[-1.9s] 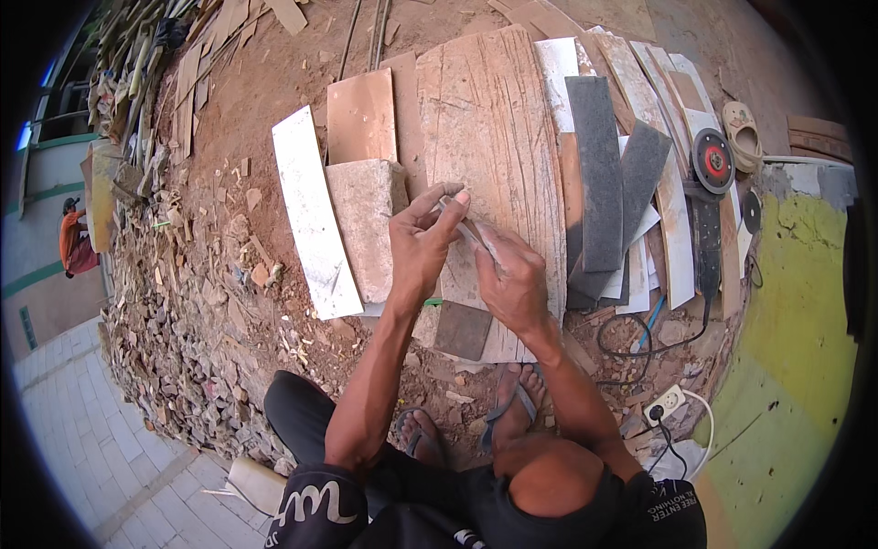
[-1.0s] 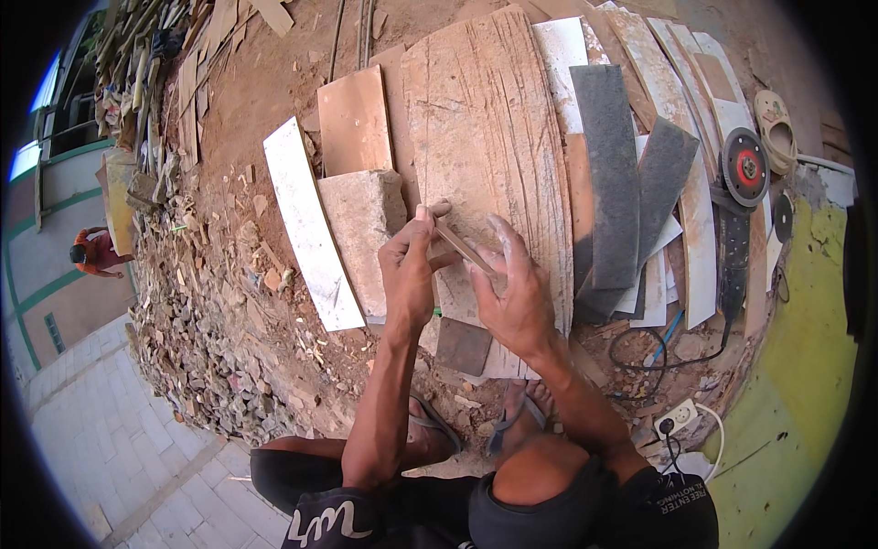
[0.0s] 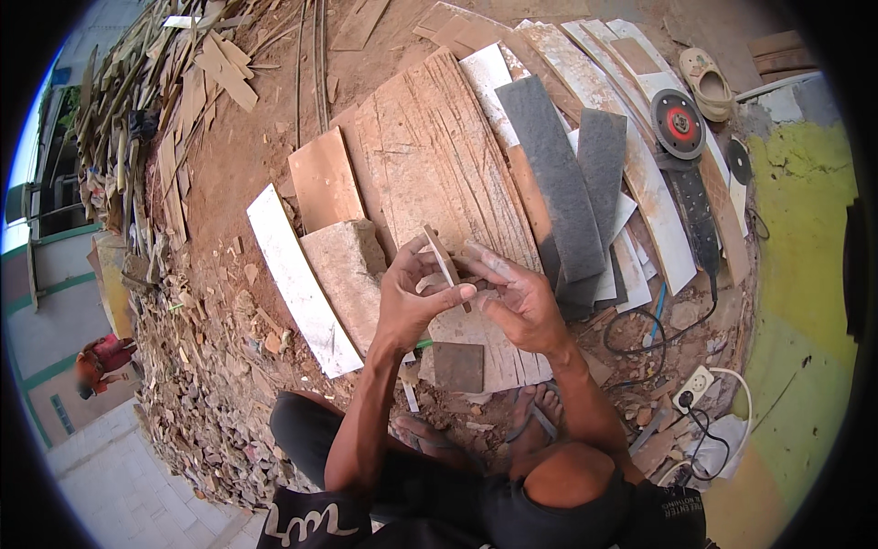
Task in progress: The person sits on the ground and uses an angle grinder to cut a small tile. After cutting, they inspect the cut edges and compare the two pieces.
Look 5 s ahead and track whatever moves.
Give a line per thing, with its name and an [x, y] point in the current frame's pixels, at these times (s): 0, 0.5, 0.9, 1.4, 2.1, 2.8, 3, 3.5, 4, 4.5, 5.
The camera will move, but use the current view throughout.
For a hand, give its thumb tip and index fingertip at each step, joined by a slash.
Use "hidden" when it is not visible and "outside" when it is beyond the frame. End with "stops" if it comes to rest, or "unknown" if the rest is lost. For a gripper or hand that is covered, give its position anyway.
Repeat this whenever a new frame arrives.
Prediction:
small white square tile: [446, 265] [425, 259] [532, 234] [550, 229] [494, 244] [544, 262] [542, 264] [565, 276] [597, 286] [592, 291] [592, 291]
angle grinder: [686, 178] [686, 178] [686, 178] [686, 178] [685, 171] [659, 281] [653, 288] [670, 291] [680, 308] [692, 311] [707, 325]
dark gray tile strip: [556, 176] [556, 176] [556, 176] [556, 176] [556, 176] [556, 176] [556, 176] [556, 176] [556, 176] [570, 186] [603, 189]
dark gray tile strip: [602, 165] [602, 165] [602, 165] [602, 165] [602, 165] [602, 165] [602, 165] [602, 165] [602, 165] [602, 165] [621, 156]
left hand: [471, 289]/[437, 235] [465, 277]/[410, 213] [540, 259]/[504, 177] [535, 258]/[502, 175] [527, 269]/[478, 203] [512, 280]/[514, 210] [506, 286]/[503, 216] [517, 298]/[509, 228] [541, 259]/[492, 170] [552, 246]/[532, 124] [609, 206]/[564, 135]
right hand: [485, 296]/[473, 244] [482, 299]/[474, 252] [535, 276]/[541, 240] [595, 255]/[607, 227] [680, 207]/[710, 204] [619, 351]/[628, 315] [610, 348]/[617, 324] [631, 342]/[639, 317] [638, 358]/[649, 323] [650, 358]/[660, 327] [661, 364]/[671, 337]

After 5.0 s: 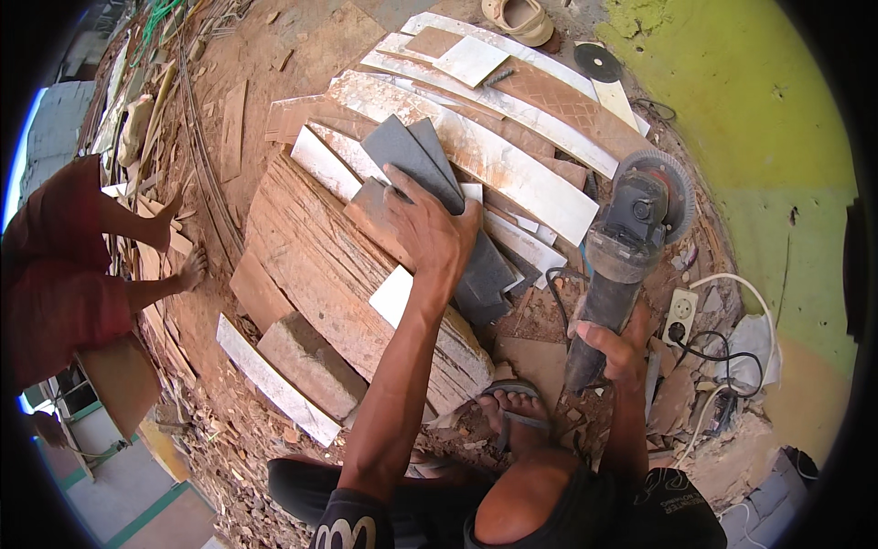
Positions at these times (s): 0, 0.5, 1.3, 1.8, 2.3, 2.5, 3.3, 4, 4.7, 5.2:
small white square tile: [392, 295] [392, 295] [392, 295] [392, 295] [392, 295] [392, 295] [392, 295] [384, 315] [399, 311] [407, 299]
angle grinder: [621, 258] [650, 268] [644, 271] [630, 269] [638, 273] [648, 270] [642, 270] [566, 281] [536, 280] [575, 262]
dark gray tile strip: [432, 195] [466, 194] [461, 151] [485, 190] stops
dark gray tile strip: [436, 154] [436, 118] [513, 215] [512, 213] [512, 213] [512, 213] [512, 213] hidden hidden hidden
gray tile strip with orange dust: [387, 233] [387, 233] [387, 233] [426, 252] [426, 261] [426, 224] [455, 138] [463, 136] stops
left hand: [467, 200]/[382, 170] [469, 150]/[396, 143] [466, 119]/[411, 114] [392, 220]/[366, 175] [391, 219]/[387, 210] [360, 149]/[368, 138] [370, 98]/[355, 86] [433, 338]/[376, 272] [427, 338]/[376, 280] [419, 332]/[373, 287]
right hand: [585, 326]/[592, 291] [608, 337]/[621, 297] [608, 341]/[620, 299] [597, 337]/[606, 304] [601, 337]/[609, 310] [612, 335]/[620, 304] [611, 341]/[622, 304] [549, 352]/[561, 307] [525, 351]/[530, 305] [550, 337]/[557, 285]

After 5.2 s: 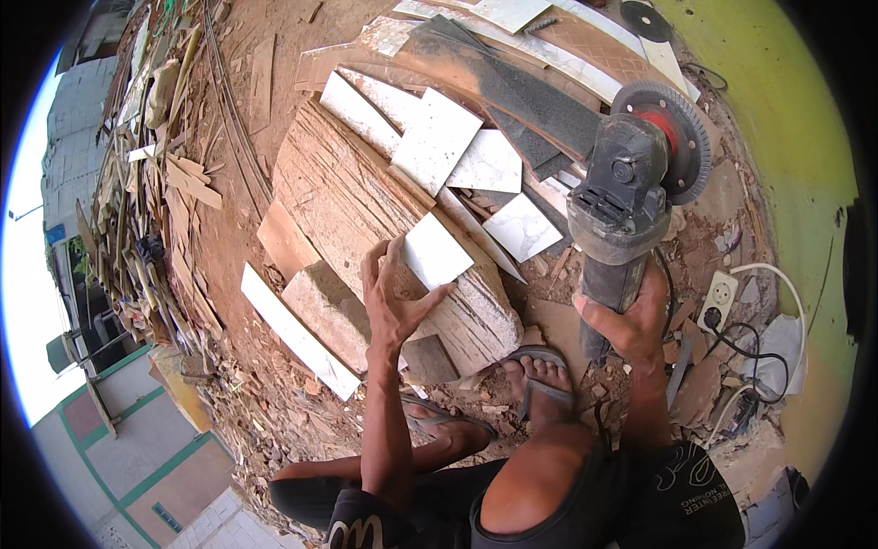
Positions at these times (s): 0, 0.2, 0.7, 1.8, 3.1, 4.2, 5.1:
small white square tile: [435, 251] [437, 250] [439, 247] [430, 252] [430, 252] [427, 230] [421, 223]
angle grinder: [619, 224] [621, 227] [609, 234] [609, 232] [485, 150] [399, 234] [394, 235]
left hand: [447, 288]/[401, 238] [443, 288]/[396, 238] [428, 259]/[378, 215] [409, 118]/[354, 81] [491, 313]/[503, 316] [426, 291]/[400, 255] [423, 289]/[400, 259]
right hand: [585, 305]/[596, 249] [587, 304]/[600, 248] [578, 311]/[589, 251] [574, 314]/[586, 258] [467, 234]/[477, 222] [425, 299]/[444, 283] [420, 297]/[440, 280]

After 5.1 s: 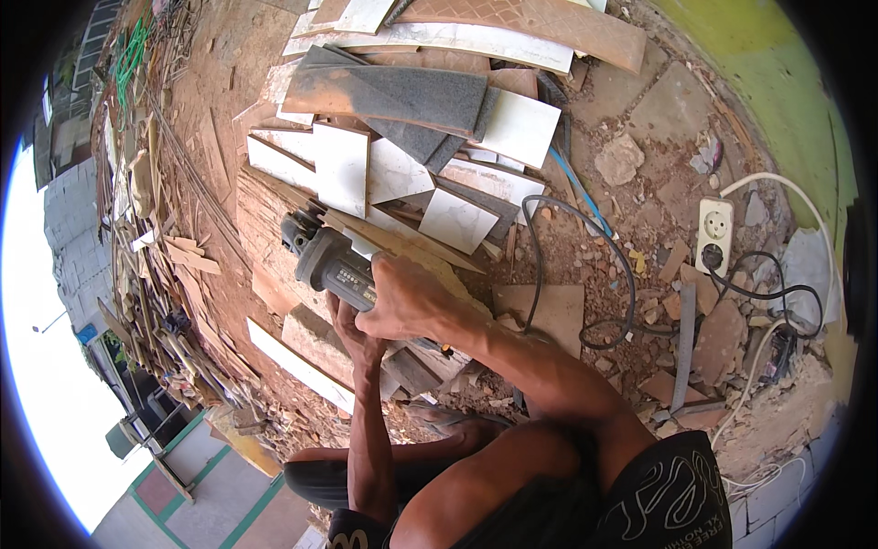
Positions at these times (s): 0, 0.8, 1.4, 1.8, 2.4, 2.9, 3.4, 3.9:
left hand: [389, 304]/[362, 281] [381, 308]/[358, 288] [374, 312]/[357, 299] [370, 310]/[356, 299] unknown
right hand: [372, 317]/[392, 294] [366, 311]/[388, 297] [359, 314]/[386, 301] [358, 313]/[383, 300] [350, 308]/[378, 294] stops

